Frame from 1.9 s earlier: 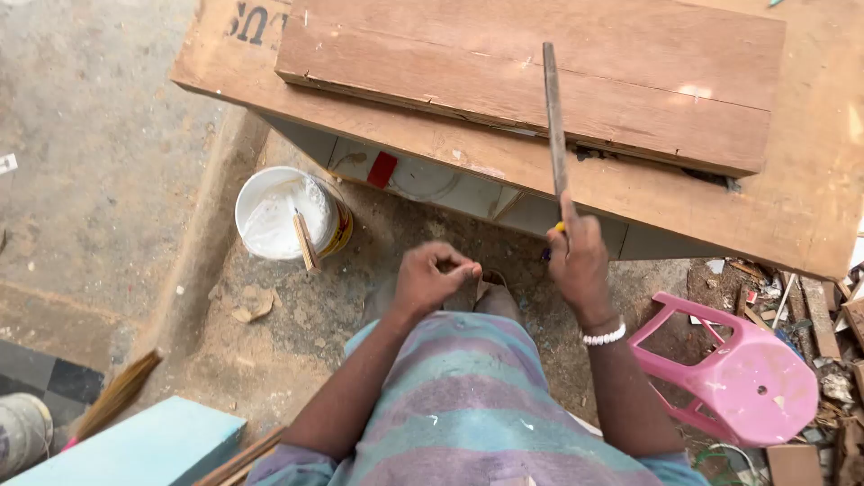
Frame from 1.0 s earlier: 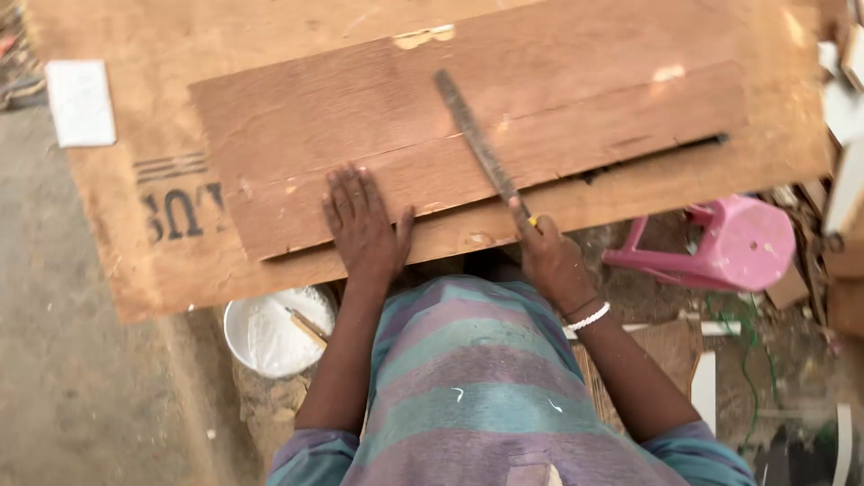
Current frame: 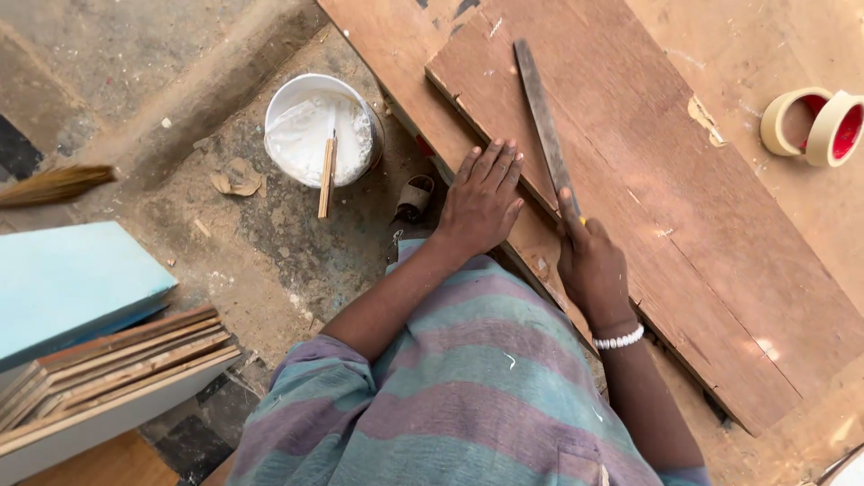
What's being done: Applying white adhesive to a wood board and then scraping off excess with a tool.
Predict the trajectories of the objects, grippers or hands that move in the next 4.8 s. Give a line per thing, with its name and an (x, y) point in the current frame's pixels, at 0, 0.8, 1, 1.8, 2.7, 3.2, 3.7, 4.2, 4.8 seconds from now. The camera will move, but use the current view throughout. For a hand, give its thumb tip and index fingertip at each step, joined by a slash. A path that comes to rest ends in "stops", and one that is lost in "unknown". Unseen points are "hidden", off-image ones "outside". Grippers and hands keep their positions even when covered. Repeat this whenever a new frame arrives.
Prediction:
metal file with black and yellow handle: (553, 153) (496, 154) (510, 79) (521, 87) (522, 82) (538, 49) (583, 189) (632, 220) (794, 436)
left hand: (519, 203)/(514, 148) (435, 43)/(423, 48) (437, 44)/(423, 48) (434, 40)/(423, 44) (435, 42)/(422, 47) (438, 42)/(431, 37) outside (602, 144)/(612, 73) (769, 409)/(797, 364)
right hand: (564, 233)/(566, 188) (494, 245)/(502, 203) (511, 174)/(519, 131) (506, 185)/(527, 130) (504, 182)/(524, 132) (525, 141)/(548, 95) (539, 250)/(569, 234) (568, 284)/(598, 266) (684, 455)/(714, 447)

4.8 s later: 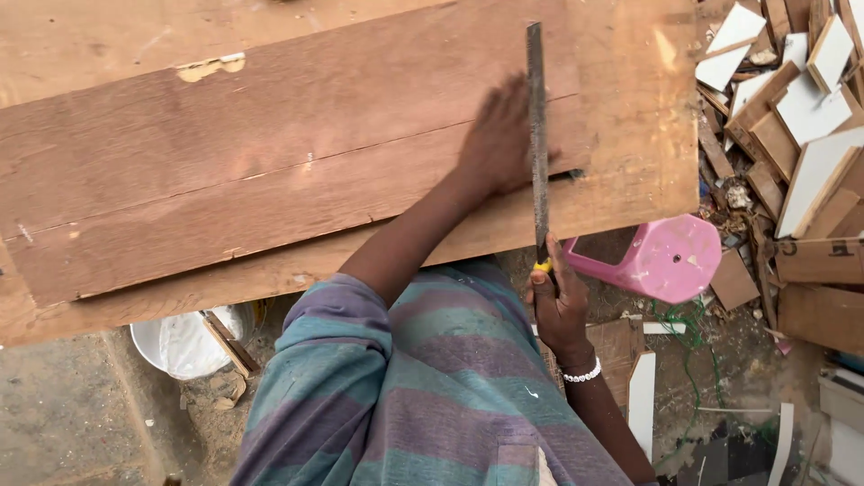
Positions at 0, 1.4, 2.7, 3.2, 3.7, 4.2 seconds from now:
metal file with black and yellow handle: (540, 182) (635, 37) (586, 141) stops
wooden stick with glue-coated end: (221, 337) (221, 337) (221, 337) (221, 337) (219, 336) (130, 347)
left hand: (559, 148)/(539, 86) (259, 196)/(187, 183) (304, 348)/(323, 348) (295, 430)/(306, 432) (426, 435)/(437, 432) (243, 432)/(253, 422)
right hand: (534, 272)/(550, 234) (623, 104)/(654, 70) (295, 396)/(277, 352) (266, 404)/(272, 371) (244, 365)/(261, 352) (158, 364)/(177, 356)

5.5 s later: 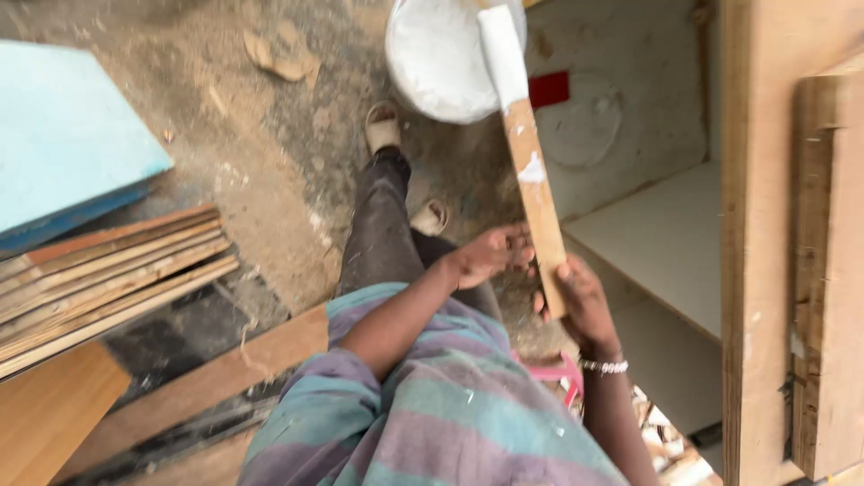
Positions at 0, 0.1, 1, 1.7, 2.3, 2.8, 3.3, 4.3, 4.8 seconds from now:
wooden stick with glue-coated end: (528, 165) (541, 184) (575, 162) (587, 122) (844, 431) (795, 389) (777, 346) (489, 81) (459, 65)
left hand: (524, 259)/(532, 240) (547, 275)/(567, 250) (543, 285)/(552, 238) (581, 279)/(553, 256) (519, 268)/(519, 253) (561, 292)/(559, 277) (701, 361)/(672, 348) (360, 153)/(365, 142) (319, 155)/(324, 151)
right hand: (564, 265)/(540, 261) (578, 299)/(549, 279) (546, 306)/(547, 301) (546, 281)/(547, 260) (735, 461)/(744, 469) (727, 428)/(732, 419) (727, 405)/(694, 381) (514, 132)/(532, 138) (466, 87)/(481, 95)

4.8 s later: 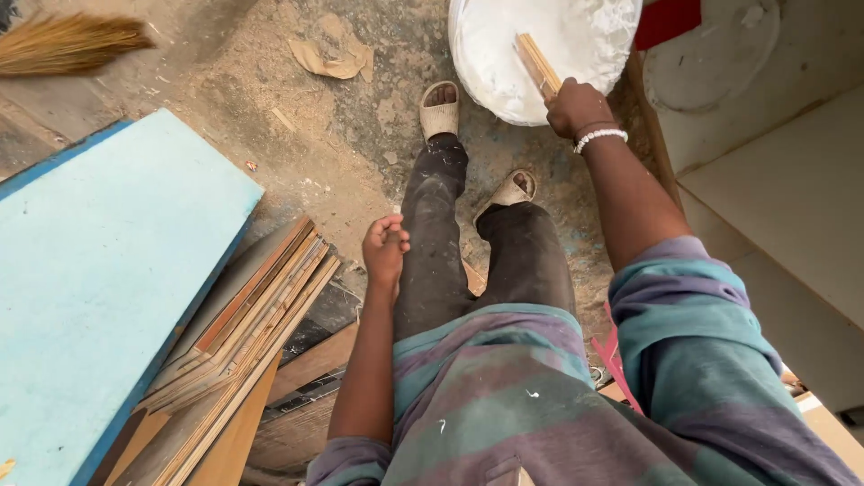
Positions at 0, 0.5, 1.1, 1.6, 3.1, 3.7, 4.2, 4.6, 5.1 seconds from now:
wooden stick with glue-coated end: (536, 65) (597, 181) (644, 99) (662, 169) (617, 119) (704, 90) outside (843, 237) (837, 192)
left hand: (397, 226)/(401, 217) (613, 331)/(627, 303) (672, 382)/(627, 341) (663, 470)/(670, 425) (662, 442)/(659, 363) outside/(682, 403) (742, 416)/(749, 372) outside outside
right hand: (549, 100)/(567, 102) (639, 393)/(632, 375) (630, 385)/(660, 369) outside (602, 412)/(606, 391) (622, 437)/(632, 417) outside outside outside/(855, 430)

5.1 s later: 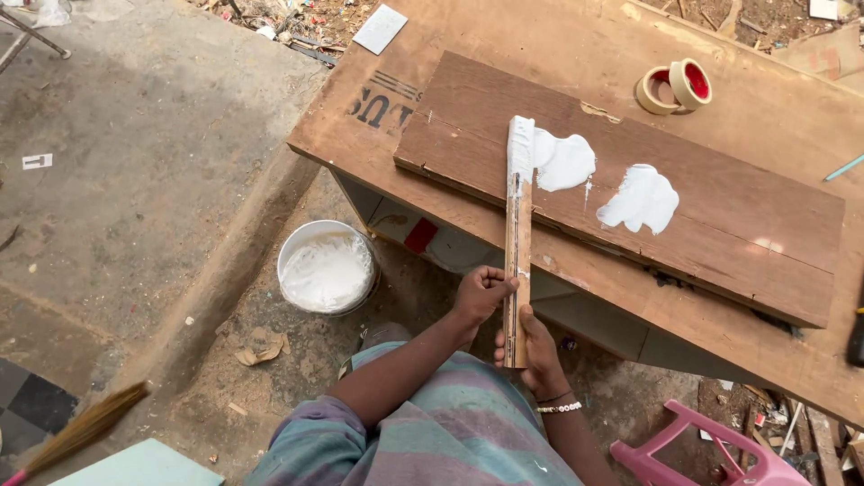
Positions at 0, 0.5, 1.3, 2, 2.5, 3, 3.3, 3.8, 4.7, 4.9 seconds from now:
wooden stick with glue-coated end: (518, 243) (391, 194) (319, 271) (309, 287) stops
left hand: (515, 279)/(509, 279) (431, 287)/(430, 273) (316, 327)/(301, 320) (310, 326)/(292, 320) (310, 330)/(284, 321) (320, 329)/(314, 323) (334, 254)/(337, 251) (386, 98)/(379, 91) (342, 43)/(331, 47) (338, 41)/(328, 42)
right hand: (529, 306)/(506, 321) (427, 293)/(430, 277) (377, 386)/(388, 372) (418, 385)/(424, 376) (430, 367)/(433, 358) (450, 313)/(448, 314) (461, 255)/(456, 247) (573, 149)/(571, 139) (380, 50)/(410, 12) (381, 35)/(406, 12)

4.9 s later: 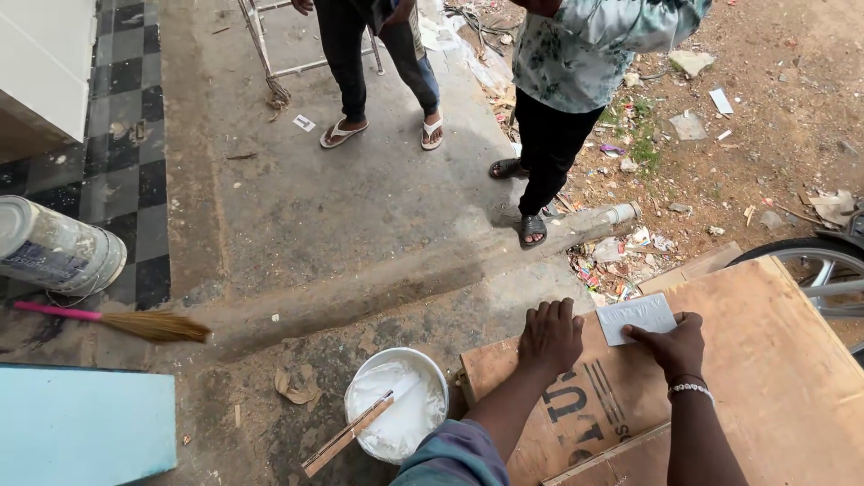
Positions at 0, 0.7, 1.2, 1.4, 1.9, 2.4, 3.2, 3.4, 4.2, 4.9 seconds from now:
white rectangular scraper card: (636, 319) outside outside outside outside outside outside outside outside outside
left hand: (579, 321)/(569, 309) (586, 406)/(584, 384) (586, 445)/(584, 435) (581, 446)/(577, 438) (580, 461)/(580, 452) (573, 456)/(575, 450) (571, 452)/(573, 446) (566, 455)/(576, 448) stops
right hand: (623, 331)/(665, 325) outside outside outside outside outside outside outside outside outside

